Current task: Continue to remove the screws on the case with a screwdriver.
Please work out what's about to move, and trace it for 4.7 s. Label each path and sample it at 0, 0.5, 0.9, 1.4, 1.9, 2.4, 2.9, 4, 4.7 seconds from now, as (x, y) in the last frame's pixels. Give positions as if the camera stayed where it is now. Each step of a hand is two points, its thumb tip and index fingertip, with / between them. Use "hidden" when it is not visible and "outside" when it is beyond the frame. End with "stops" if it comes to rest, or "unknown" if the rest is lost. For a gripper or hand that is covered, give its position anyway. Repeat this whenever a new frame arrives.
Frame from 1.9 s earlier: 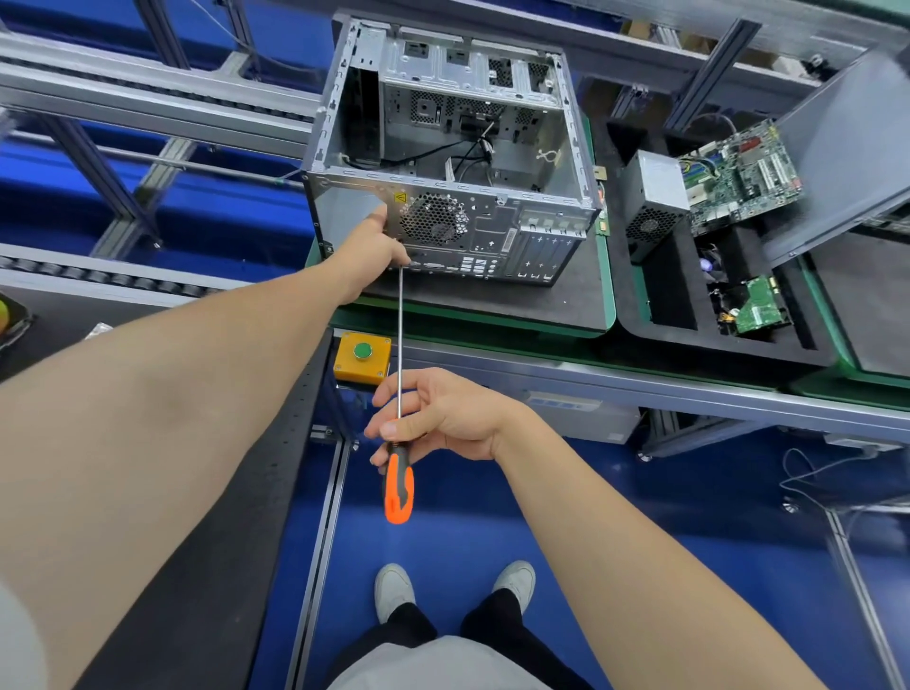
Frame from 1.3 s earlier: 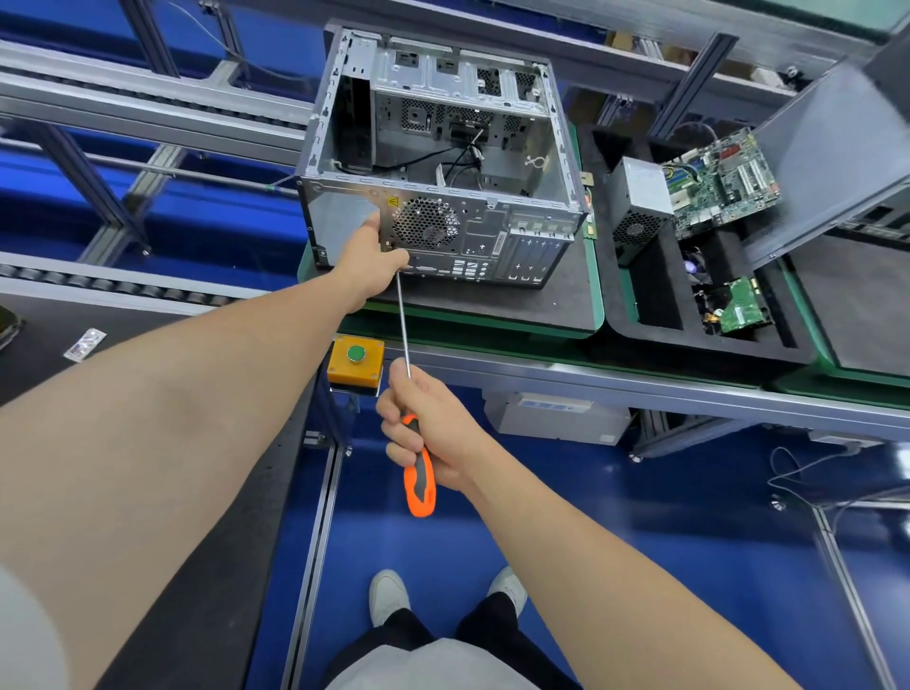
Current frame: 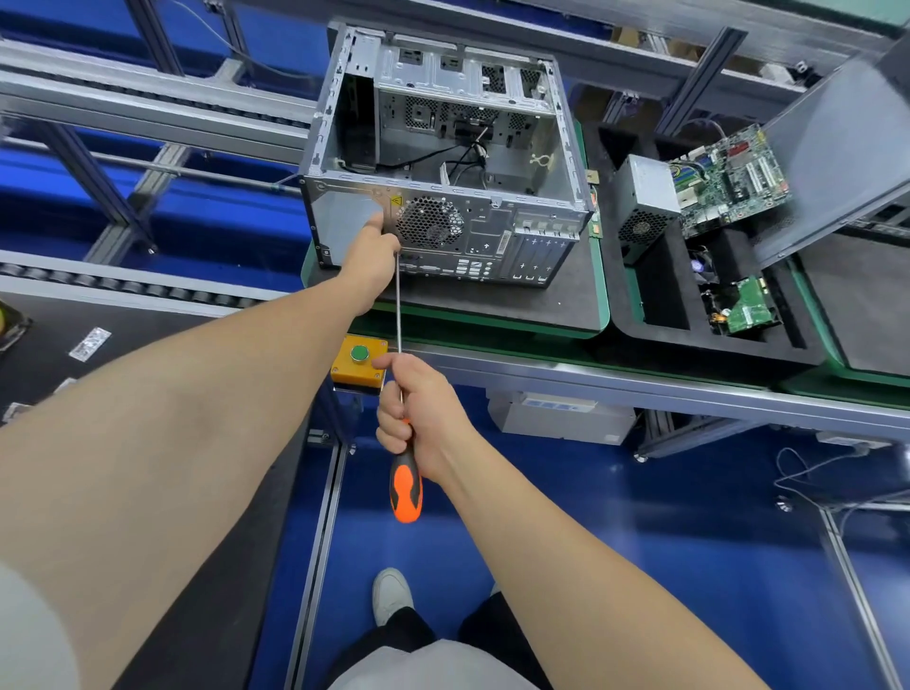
orange-handled screwdriver: (402, 413) (401, 417) (423, 413) (423, 415) (425, 414) (410, 417) (428, 410) (420, 421) (416, 415)
right hand: (396, 373)/(371, 370) (398, 366)/(377, 376) (403, 351)/(375, 344) (419, 361)/(395, 368) (425, 365)/(406, 372) (400, 365)/(376, 362) (423, 372)/(406, 391) (411, 386)/(394, 387) (410, 371)/(405, 366)

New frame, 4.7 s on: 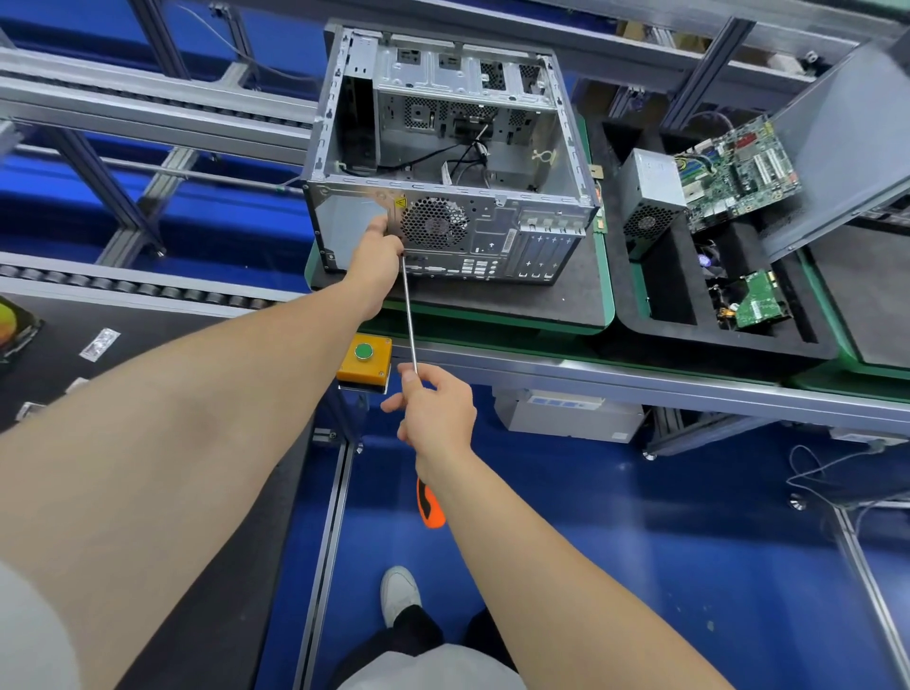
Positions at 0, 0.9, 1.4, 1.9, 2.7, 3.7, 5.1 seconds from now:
orange-handled screwdriver: (419, 413) (418, 414) (422, 425) (458, 407) (646, 321) (685, 313) (273, 315)
left hand: (389, 248)/(399, 224) (402, 254)/(404, 246) (391, 258)/(407, 252) (406, 280)/(416, 274) (633, 298)/(629, 287) (662, 274)/(662, 278) (299, 248)/(292, 266)
right hand: (412, 369)/(407, 363) (405, 376)/(408, 364) (418, 383)/(402, 379) (454, 371)/(438, 385) (640, 294)/(634, 301) (691, 280)/(673, 283) (287, 275)/(270, 278)

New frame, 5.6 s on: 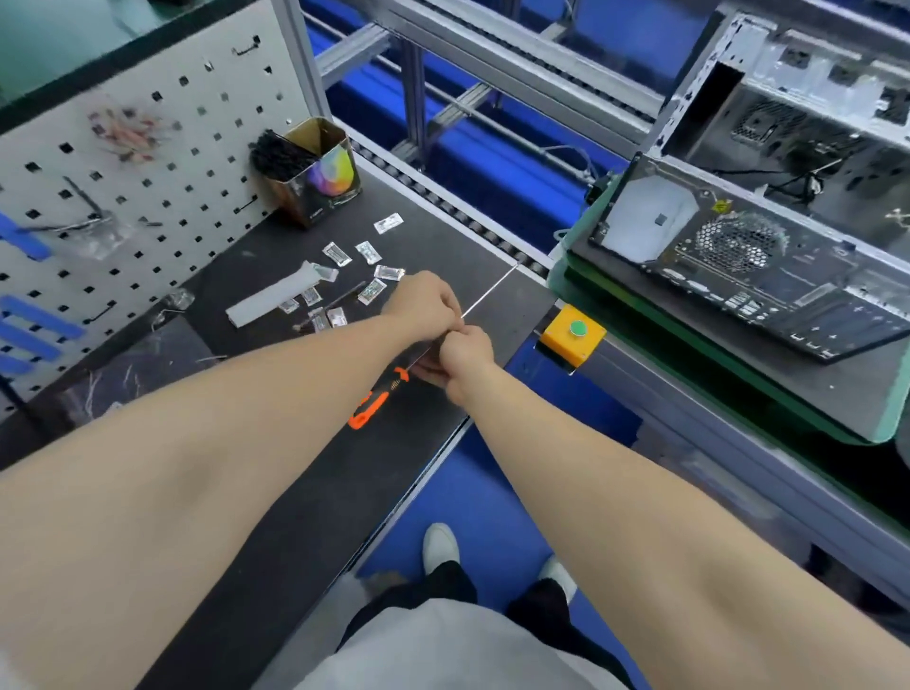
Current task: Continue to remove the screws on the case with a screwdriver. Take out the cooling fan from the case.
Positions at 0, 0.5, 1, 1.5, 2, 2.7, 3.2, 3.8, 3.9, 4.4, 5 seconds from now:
orange-handled screwdriver: (424, 356) (403, 369) (397, 369) (397, 369) (397, 369) (397, 369) (397, 369) (397, 369) (397, 369) hidden hidden
black cooling fan: hidden hidden hidden hidden hidden (752, 251) (824, 154) outside outside outside outside
left hand: (458, 330)/(460, 327) (424, 342)/(428, 342) (442, 322)/(442, 312) (622, 140)/(631, 157) (763, 166)/(773, 185) (747, 227)/(730, 237) (814, 114)/(814, 136) outside outside outside outside
right hand: (445, 343)/(438, 333) (426, 355)/(418, 356) (452, 343)/(443, 342) (640, 163)/(626, 169) (792, 176)/(782, 186) (763, 247)/(772, 241) (835, 135)/(809, 153) outside outside outside outside

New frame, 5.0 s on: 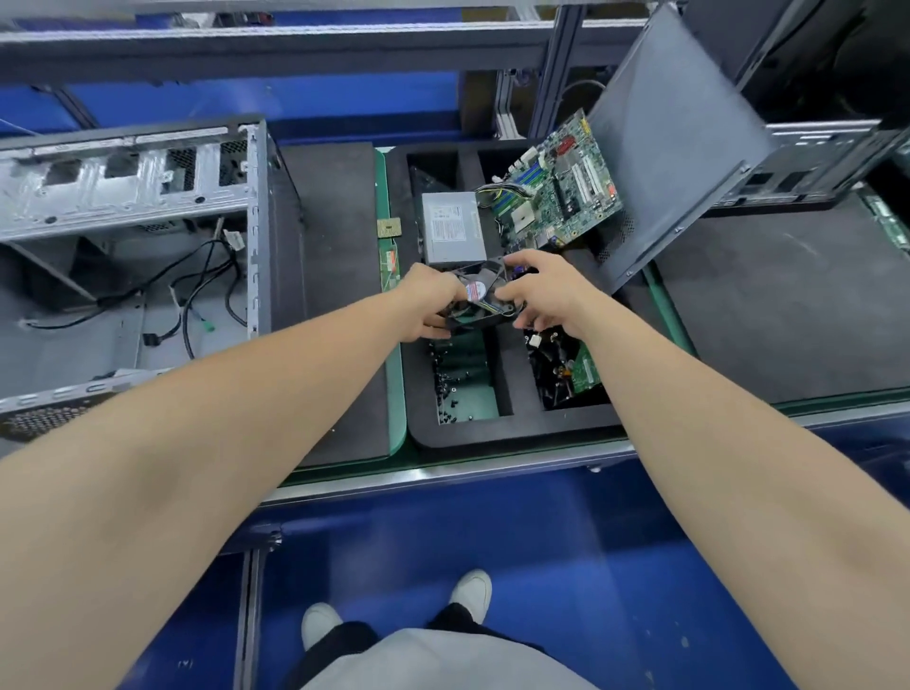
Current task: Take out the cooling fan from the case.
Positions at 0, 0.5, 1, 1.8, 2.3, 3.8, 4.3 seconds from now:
black cooling fan: (476, 294) (478, 299) (472, 308) (443, 136) (443, 179) hidden hidden
left hand: (463, 297)/(455, 287) (442, 291)/(433, 294) (434, 288)/(428, 292) (404, 152)/(422, 125) (430, 172)/(436, 178) (363, 286)/(376, 287) (266, 281)/(280, 237)
right hand: (502, 295)/(503, 263) (513, 301)/(503, 266) (499, 315)/(496, 284) (461, 126)/(474, 117) (431, 172)/(445, 156) (387, 307)/(367, 304) (267, 272)/(275, 272)

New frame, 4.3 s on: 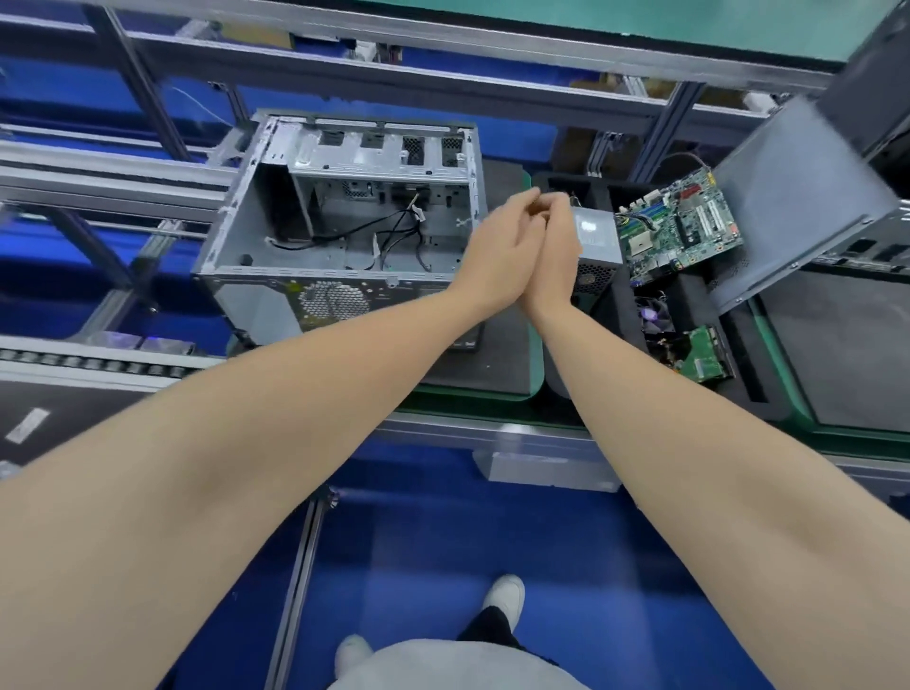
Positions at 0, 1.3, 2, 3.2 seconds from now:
open metal computer case: (353, 225) (404, 209) stops
left hand: (532, 218)/(536, 195) (332, 295)/(328, 261) (268, 425)/(262, 430) (274, 421)/(258, 423)
right hand: (527, 215)/(521, 220) (352, 285)/(357, 267) (279, 423)/(292, 421) (281, 425)/(300, 428)

